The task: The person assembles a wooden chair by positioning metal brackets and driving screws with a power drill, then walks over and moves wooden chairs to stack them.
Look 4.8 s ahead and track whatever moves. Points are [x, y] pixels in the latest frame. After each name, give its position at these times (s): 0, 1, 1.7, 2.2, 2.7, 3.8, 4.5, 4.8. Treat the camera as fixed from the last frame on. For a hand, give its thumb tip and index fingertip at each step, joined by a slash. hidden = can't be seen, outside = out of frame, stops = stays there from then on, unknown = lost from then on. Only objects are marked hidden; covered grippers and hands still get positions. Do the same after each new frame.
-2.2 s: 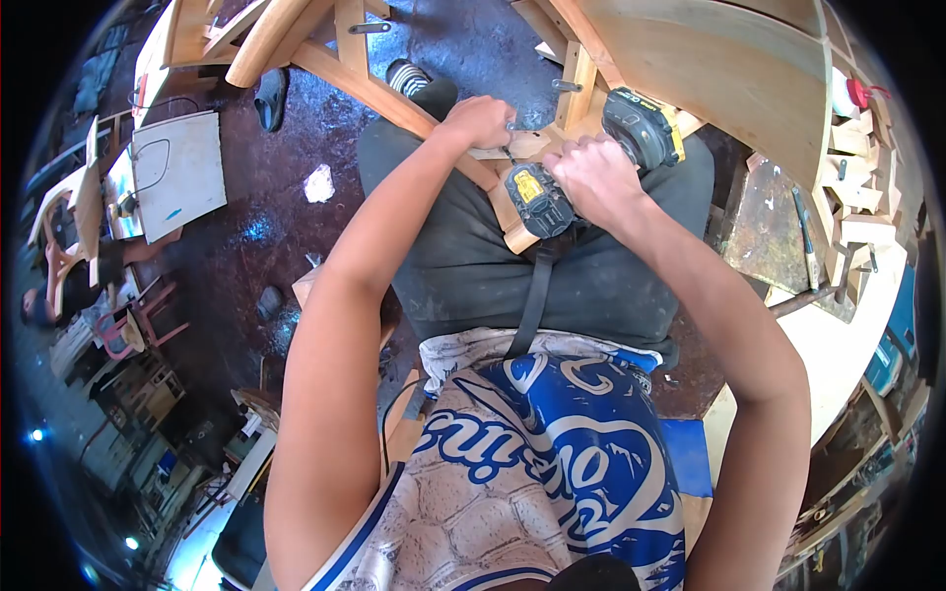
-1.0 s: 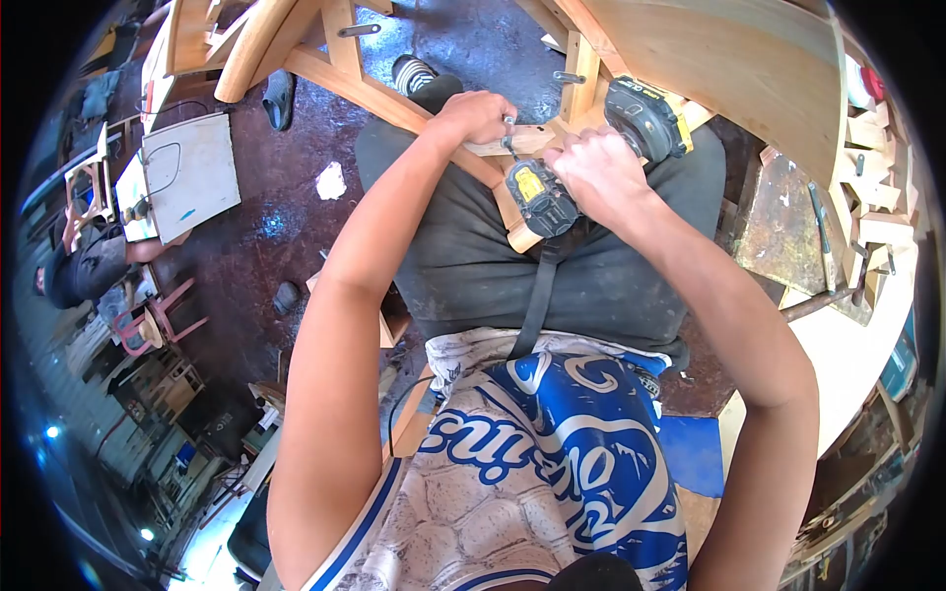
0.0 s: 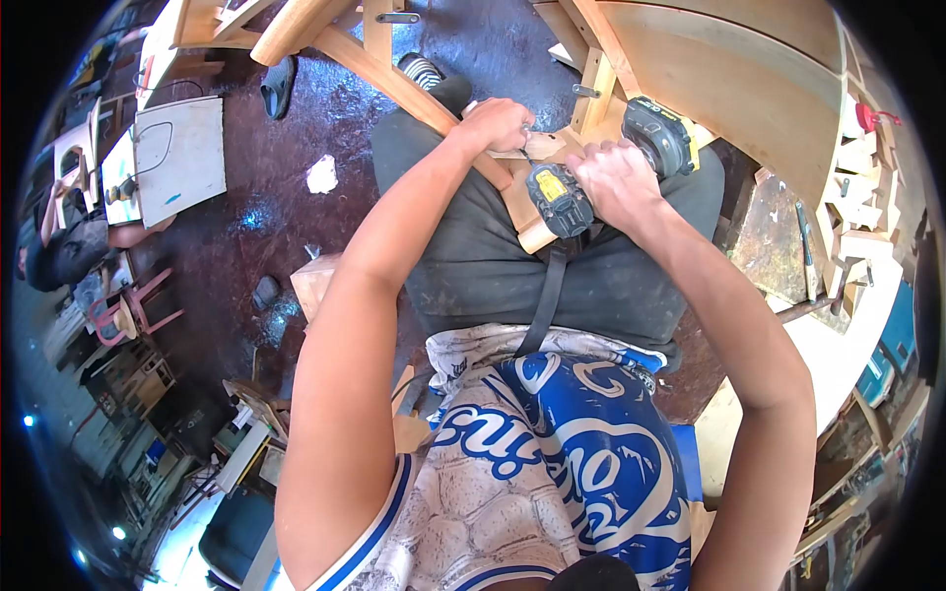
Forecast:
left hand: [524, 135]/[521, 130] [521, 133]/[513, 130] [509, 133]/[512, 130] [520, 129]/[524, 127] [521, 131]/[517, 127] [517, 136]/[496, 132] [525, 136]/[520, 133] [522, 134]/[520, 131]

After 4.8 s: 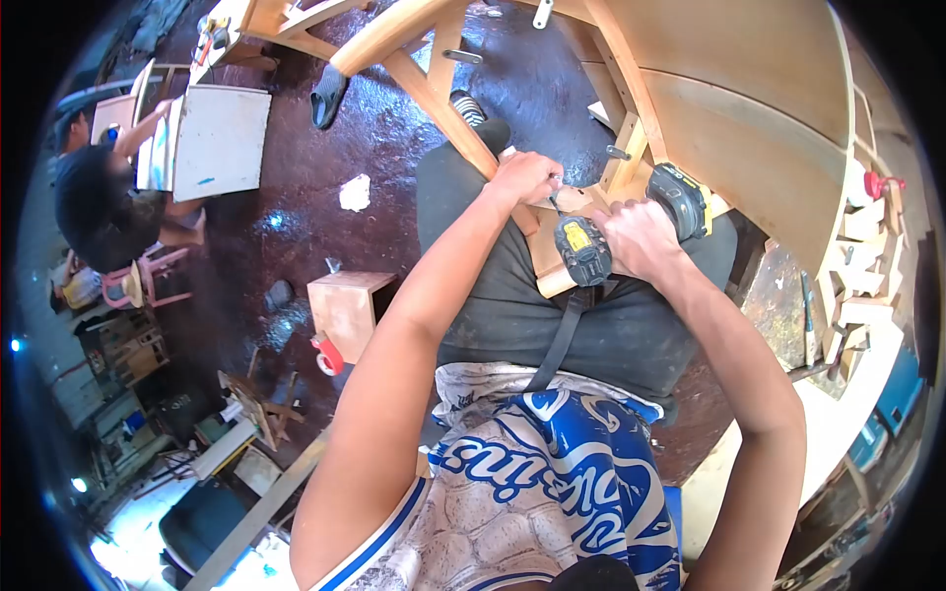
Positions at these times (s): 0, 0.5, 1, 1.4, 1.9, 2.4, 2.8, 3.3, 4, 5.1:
black and yellow cordless drill: [627, 228] [624, 229] [619, 228] [620, 231] [620, 236] [620, 239] [621, 236] [621, 239] [624, 241] [648, 264]
right hand: [611, 241]/[609, 225] [613, 246]/[614, 227] [604, 246]/[609, 224] [605, 247]/[609, 227] [607, 248]/[610, 231] [611, 256]/[607, 232] [610, 253]/[609, 233] [607, 252]/[610, 237] [610, 252]/[611, 236] [637, 278]/[634, 255]

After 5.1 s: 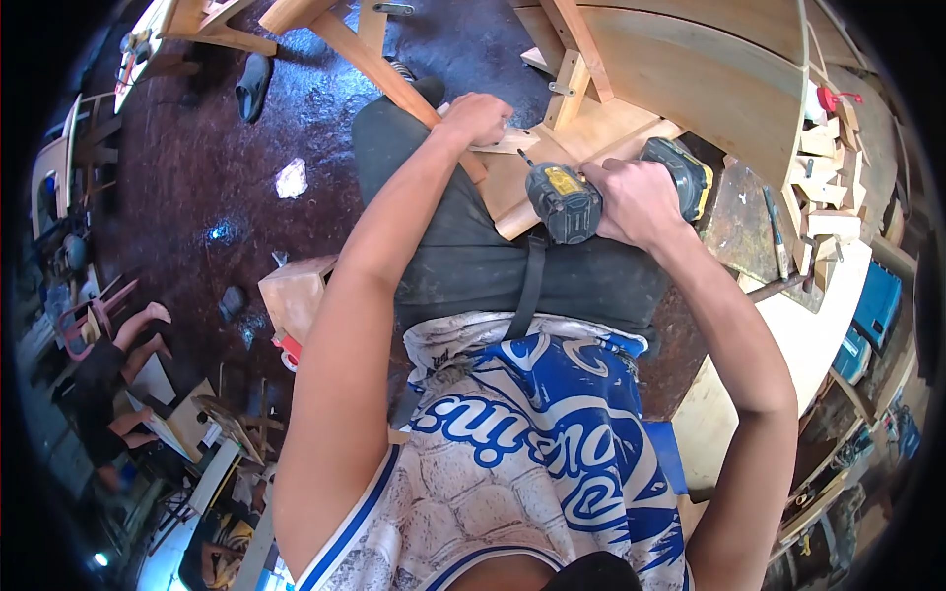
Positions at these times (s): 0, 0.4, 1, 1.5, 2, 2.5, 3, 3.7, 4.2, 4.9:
black and yellow cordless drill: [612, 189] [617, 185] [727, 265] [723, 274] [730, 276] [787, 275] stops
wooden chair: [590, 53] [594, 57] [598, 65] [600, 69] [597, 66] [597, 61] [590, 45] [573, 29] [568, 24] [592, 39]
small metal bracket: [501, 127] [498, 129] [500, 133] [502, 137] [498, 134] [499, 132] [496, 130] [494, 125] [491, 120] [486, 113]
left hand: [501, 125]/[497, 122] [499, 126]/[495, 122] [507, 124]/[500, 123] [505, 127]/[497, 123] [503, 126]/[497, 119] [501, 126]/[496, 118] [500, 126]/[493, 120] [492, 124]/[489, 120] [481, 100]/[483, 102] [484, 96]/[479, 97]
right hand: [603, 205]/[596, 183] [612, 197]/[608, 179] [712, 275]/[724, 252] [708, 282]/[722, 261] [712, 280]/[729, 254] [797, 258]/[800, 261] [735, 270]/[745, 269] [491, 138]/[503, 143] [526, 139]/[532, 140] [552, 143]/[559, 147]

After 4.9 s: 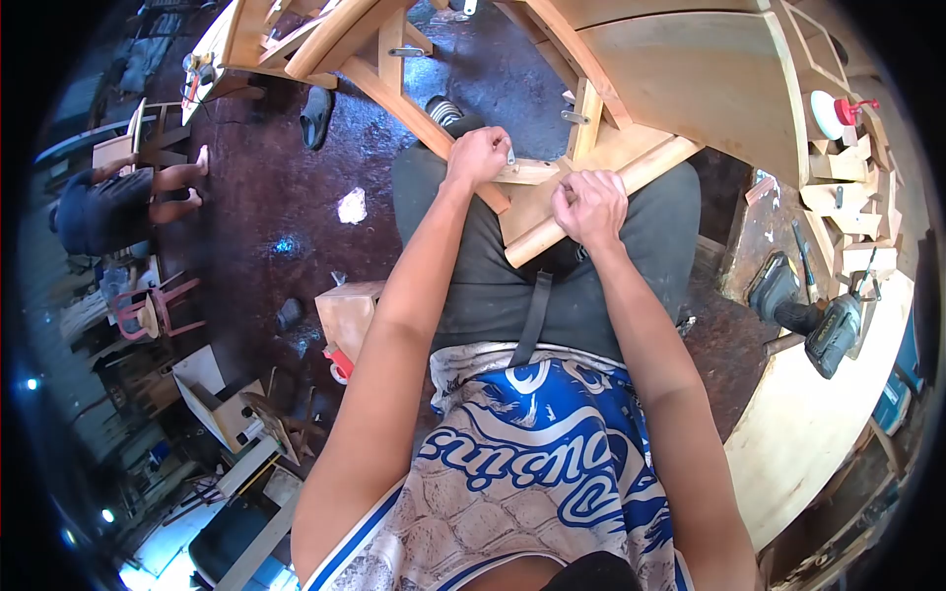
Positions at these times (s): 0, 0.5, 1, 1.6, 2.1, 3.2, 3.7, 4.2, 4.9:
wooden chair: [600, 78] [611, 87] [612, 88] [615, 91] [612, 90] [611, 90] [612, 89] [605, 86] [602, 78]
left hand: [507, 141]/[504, 141] [520, 156]/[517, 154] [520, 153]/[518, 149] [518, 160]/[516, 150] [511, 161]/[510, 150] [510, 160]/[516, 154] [513, 162]/[518, 154] [511, 163]/[520, 150] [504, 168]/[513, 152]
right hand: [564, 186]/[570, 190] [567, 185]/[574, 190] [567, 185]/[576, 190] [569, 186]/[577, 192] [568, 186]/[575, 190] [569, 186]/[577, 192] [568, 187]/[575, 192] [589, 195]/[591, 188] [872, 333]/[878, 324]

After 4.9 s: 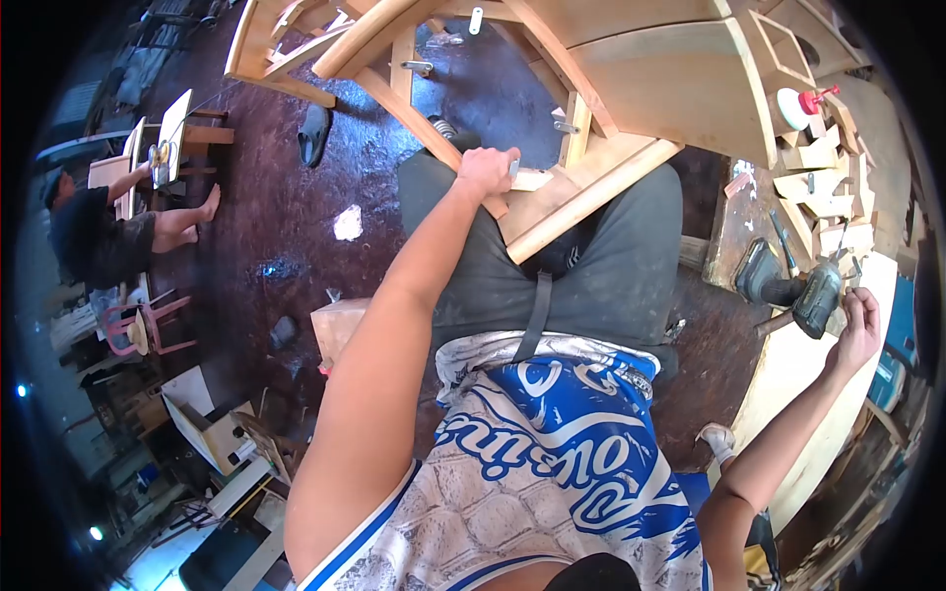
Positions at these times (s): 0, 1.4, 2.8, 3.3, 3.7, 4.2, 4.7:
black and yellow cordless drill: [792, 290] [792, 290] [651, 191] [573, 162] [576, 170] stops
wooden chair: [591, 92] [590, 92] [557, 69] stops
small dark screw: hidden [843, 220] [508, 128] [486, 170] hidden hidden hidden
left hand: [504, 174]/[512, 161] [508, 174]/[509, 155] [497, 153]/[507, 140] [506, 154]/[508, 144] [516, 169]/[511, 157] [510, 166]/[506, 165] [508, 168]/[507, 166]
right hand: [854, 295]/[859, 287] [848, 222]/[842, 209] [640, 202]/[637, 155] [569, 178]/[550, 157] [576, 181]/[551, 165] [577, 183]/[551, 168] [567, 184]/[547, 167]

